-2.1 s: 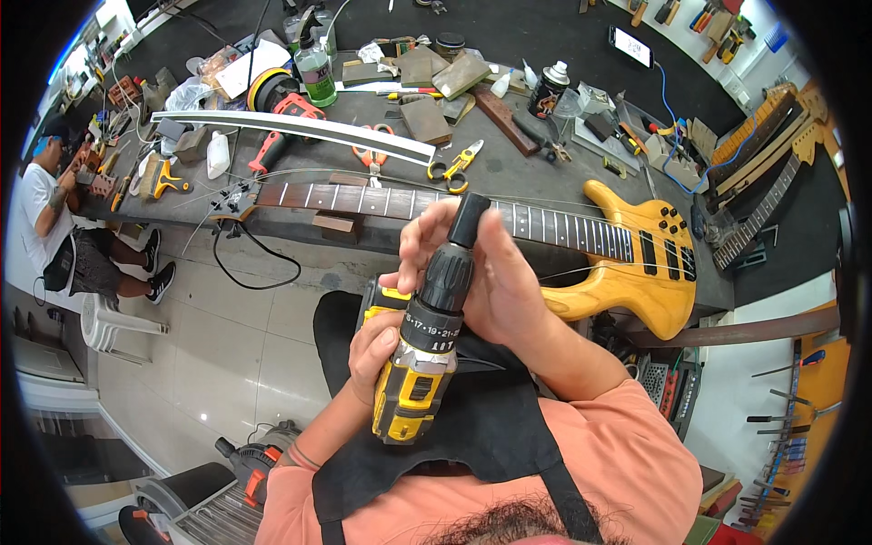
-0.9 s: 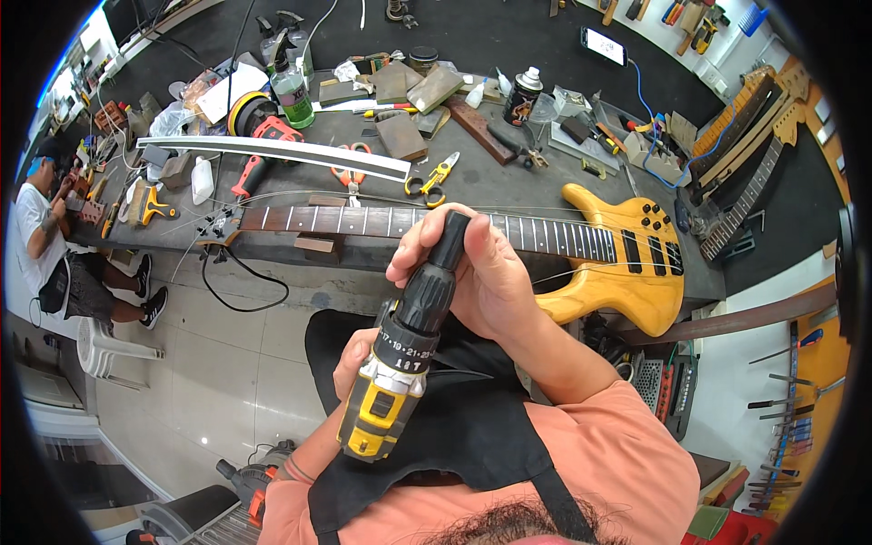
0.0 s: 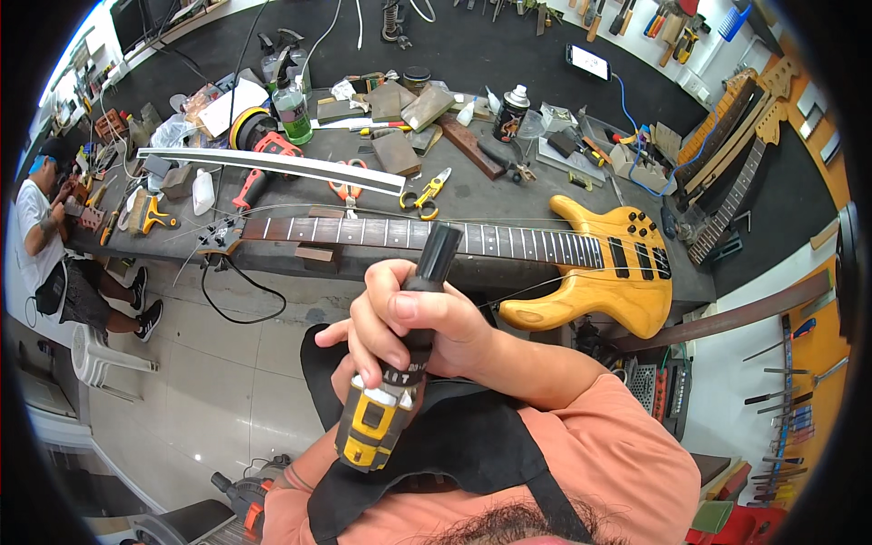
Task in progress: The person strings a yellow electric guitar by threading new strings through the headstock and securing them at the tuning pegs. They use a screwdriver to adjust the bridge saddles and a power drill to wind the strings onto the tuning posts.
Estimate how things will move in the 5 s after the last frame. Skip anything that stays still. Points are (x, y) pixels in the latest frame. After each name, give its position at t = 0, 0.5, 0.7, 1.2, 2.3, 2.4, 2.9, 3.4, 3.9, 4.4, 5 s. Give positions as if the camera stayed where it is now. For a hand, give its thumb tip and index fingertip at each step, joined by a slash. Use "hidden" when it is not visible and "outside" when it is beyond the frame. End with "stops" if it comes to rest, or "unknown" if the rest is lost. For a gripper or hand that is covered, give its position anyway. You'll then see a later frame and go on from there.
yellow and black cordless drill: (387, 388) (399, 368) (399, 375) (370, 354) (295, 406) (301, 392) (318, 327) (379, 325) (385, 335) (375, 340) (373, 343)
left hand: (415, 374)/(395, 350) (386, 346)/(385, 326) (398, 366)/(383, 339) (399, 367)/(388, 325) (302, 412)/(289, 392) (303, 400)/(295, 382) (346, 328)/(348, 307) (389, 333)/(401, 314) (386, 343)/(401, 323) (377, 349)/(393, 328) (375, 352)/(391, 330)
right hand: (398, 302)/(415, 325) (385, 263)/(392, 294) (418, 197)/(413, 269) (423, 240)/(407, 279) (523, 15)/(523, 26) (532, 13)/(535, 23) (642, 169)/(624, 173) (607, 514)/(602, 506) (628, 537)/(627, 532) (613, 532)/(615, 525) (609, 533)/(610, 528)

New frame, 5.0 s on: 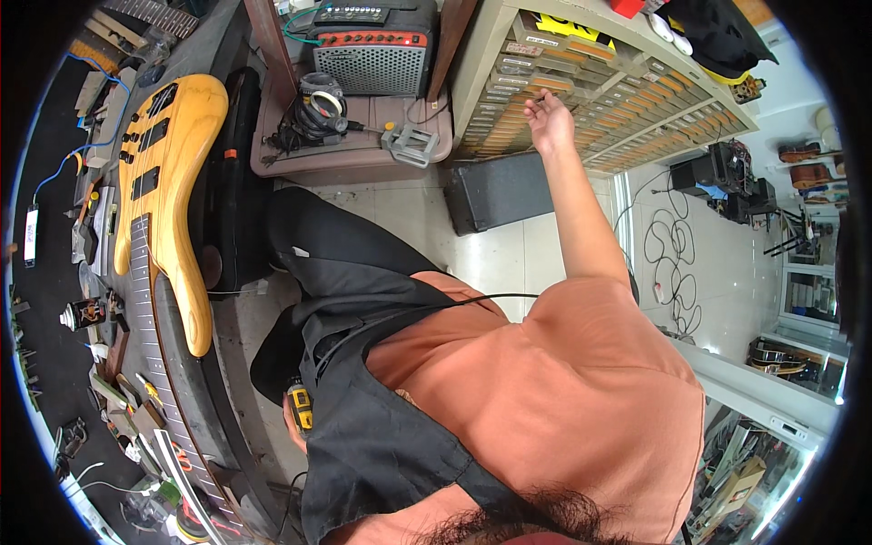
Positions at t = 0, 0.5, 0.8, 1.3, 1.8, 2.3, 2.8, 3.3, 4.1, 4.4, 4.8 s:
yellow and black cordless drill: (300, 406) (297, 399) (296, 398) (295, 399) (298, 395) (311, 397) (333, 421) (338, 447) (400, 456) (406, 460) (380, 457)
bunch of loose bass strings: (143, 366) (143, 366) (143, 366) (143, 366) (143, 366) (143, 366) (143, 366) (155, 312) (106, 406) (69, 384) hidden
small cabinet drawer: (531, 94) (531, 94) (531, 94) (532, 97) (538, 100) (549, 94) hidden hidden hidden hidden hidden
left hand: (308, 403)/(285, 389) (305, 399)/(282, 384) (306, 398)/(283, 382) (306, 399)/(282, 383) (306, 395)/(282, 378) (319, 400)/(289, 384) (339, 421)/(312, 410) (351, 444)/(312, 440) (411, 443)/(379, 470) (418, 448)/(385, 474) (396, 449)/(359, 471)
right hand: (548, 93)/(541, 91) (555, 84)/(545, 80) (559, 82)/(549, 77) (536, 106)/(528, 102) (548, 130)/(550, 126) (520, 123)/(530, 109) (136, 173)/(114, 183) (136, 187)/(129, 190) (101, 425)/(97, 404) (61, 391)/(57, 372) unknown

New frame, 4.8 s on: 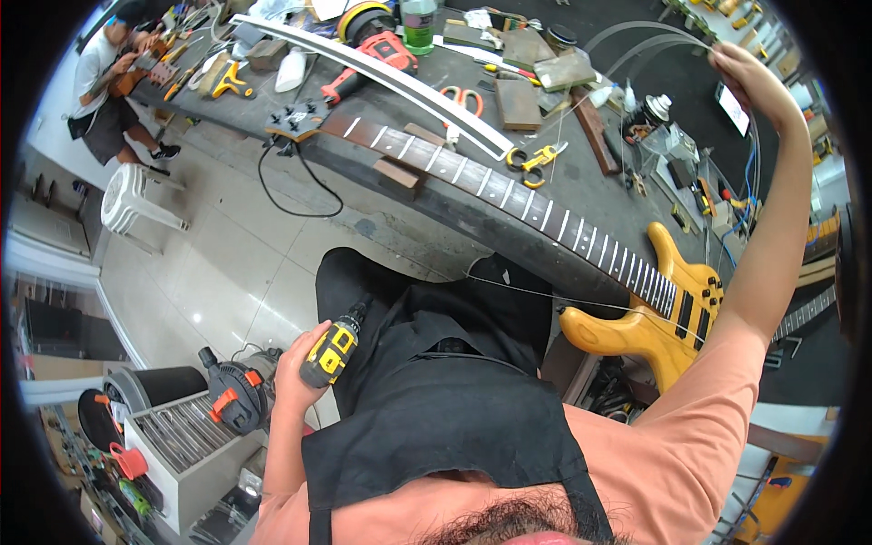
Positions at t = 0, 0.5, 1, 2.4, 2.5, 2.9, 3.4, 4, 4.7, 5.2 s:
yellow and black cordless drill: (334, 350) (337, 339) (330, 364) (259, 365) (267, 369) (263, 263) (232, 268) (238, 267) (273, 251) (272, 250)
metal bass string: (572, 300) (572, 300) hidden hidden hidden (590, 297) (562, 294) (346, 129) (327, 88) (332, 99)
bunch of loose bass strings: (688, 41) (584, 29) hidden hidden hidden (611, 178) (611, 178) hidden hidden hidden
left hand: (332, 366)/(329, 322) (336, 354)/(333, 310) (342, 377)/(325, 334) (264, 362)/(266, 334) (265, 366)/(271, 328) (273, 266)/(278, 220) (251, 276)/(245, 237) (259, 276)/(249, 256) (277, 259)/(259, 235) (289, 255)/(268, 232)
right hand: (716, 50)/(719, 68) (645, 41)/(646, 49) outside (665, 124)/(649, 105) (657, 203)/(659, 184) (645, 316)/(644, 310) (596, 302)/(603, 297) (327, 125)/(324, 120) (279, 93)/(280, 95) (298, 84)/(300, 84)

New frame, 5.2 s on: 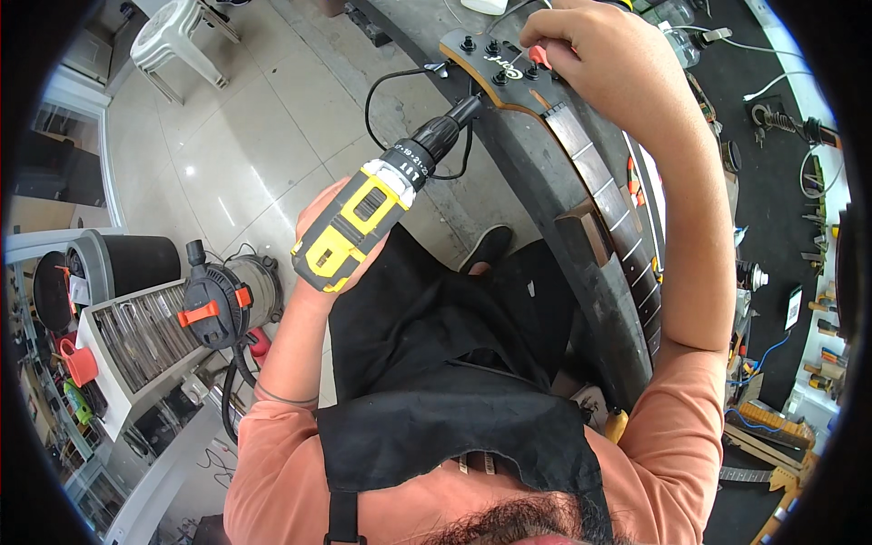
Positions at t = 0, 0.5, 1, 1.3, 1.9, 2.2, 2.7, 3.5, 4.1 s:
metal bass string: (519, 57) (512, 66) (517, 72) (518, 82) stops
left hand: (385, 226)/(371, 184) (383, 228)/(371, 185) (384, 228)/(371, 193) (387, 227)/(374, 202) (386, 223)/(362, 169) stops
right hand: (560, 45)/(548, 39) (537, 62)/(534, 61) (550, 70)/(533, 66) (549, 89)/(533, 82) (546, 90)/(527, 78) (547, 86)/(533, 76) (544, 83)/(531, 76) (541, 86)/(532, 78) (540, 91)/(531, 86)

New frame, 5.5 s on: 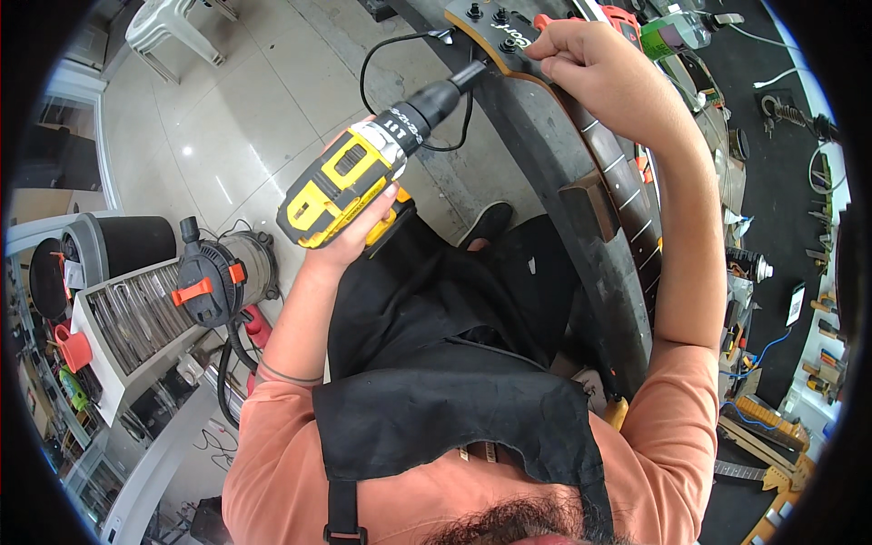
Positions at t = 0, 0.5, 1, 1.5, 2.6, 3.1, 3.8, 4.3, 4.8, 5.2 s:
yellow and black cordless drill: (354, 169) (355, 169) (354, 171) (355, 168) (355, 171) (356, 171) (356, 172) (353, 173) (341, 184) (329, 199)
metal bass string: (525, 52) (524, 53) (531, 60) (566, 90) (561, 84) (559, 82) (572, 94) (610, 162) (616, 178) (623, 217)
left hand: (392, 188)/(367, 129) (388, 187)/(385, 160) (389, 185)/(384, 153) (388, 187)/(385, 159) (389, 187)/(389, 170) (393, 192)/(387, 162) (394, 185)/(365, 120) (392, 193)/(364, 127) (376, 202)/(371, 163) (368, 214)/(345, 160)
right hand: (544, 58)/(534, 52) (544, 60)/(536, 53) (562, 71)/(552, 61) (599, 110)/(591, 101) (598, 107)/(579, 93) (585, 110)/(575, 90) (609, 132)/(598, 88) (647, 177)/(638, 153) (638, 203)/(640, 189) (626, 185)/(613, 139)

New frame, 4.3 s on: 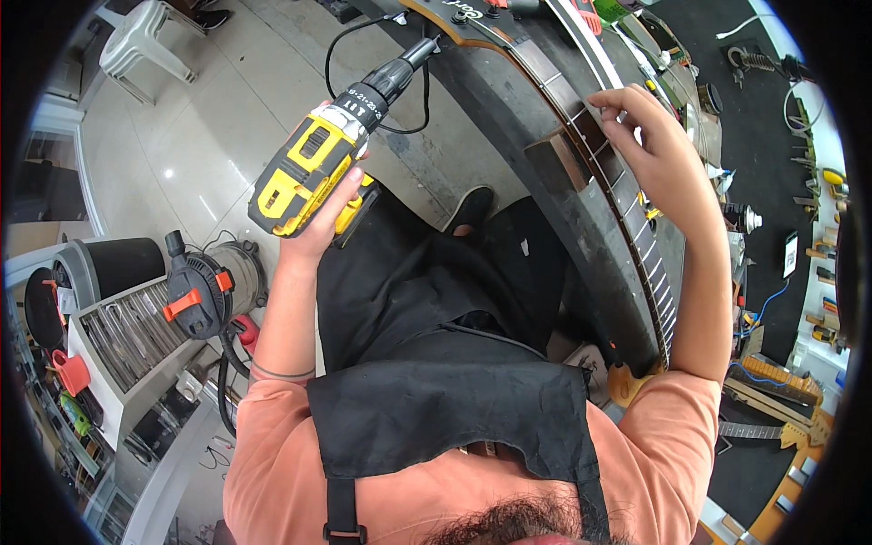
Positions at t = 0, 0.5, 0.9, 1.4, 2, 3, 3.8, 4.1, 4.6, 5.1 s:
yellow and black cordless drill: (320, 157) (309, 168) (299, 184) (286, 177) (246, 126) (287, 123) (308, 115) stops
metal bass string: (579, 125) (586, 141) (599, 177) stops
metal bass string: hidden hidden hidden hidden (663, 249) (760, 147) hidden hidden outside outside
left hand: (359, 171)/(328, 112) (344, 181)/(336, 145) (338, 195)/(312, 145) (324, 183)/(333, 164) (280, 111)/(280, 93) (318, 144)/(318, 118) (333, 128)/(309, 80) (338, 131)/(315, 81) stops
right hand: (612, 126)/(599, 104) (606, 152)/(606, 138) (592, 137)/(572, 93) (637, 167)/(633, 118) (677, 431)/(679, 429) (788, 191)/(786, 185) unknown

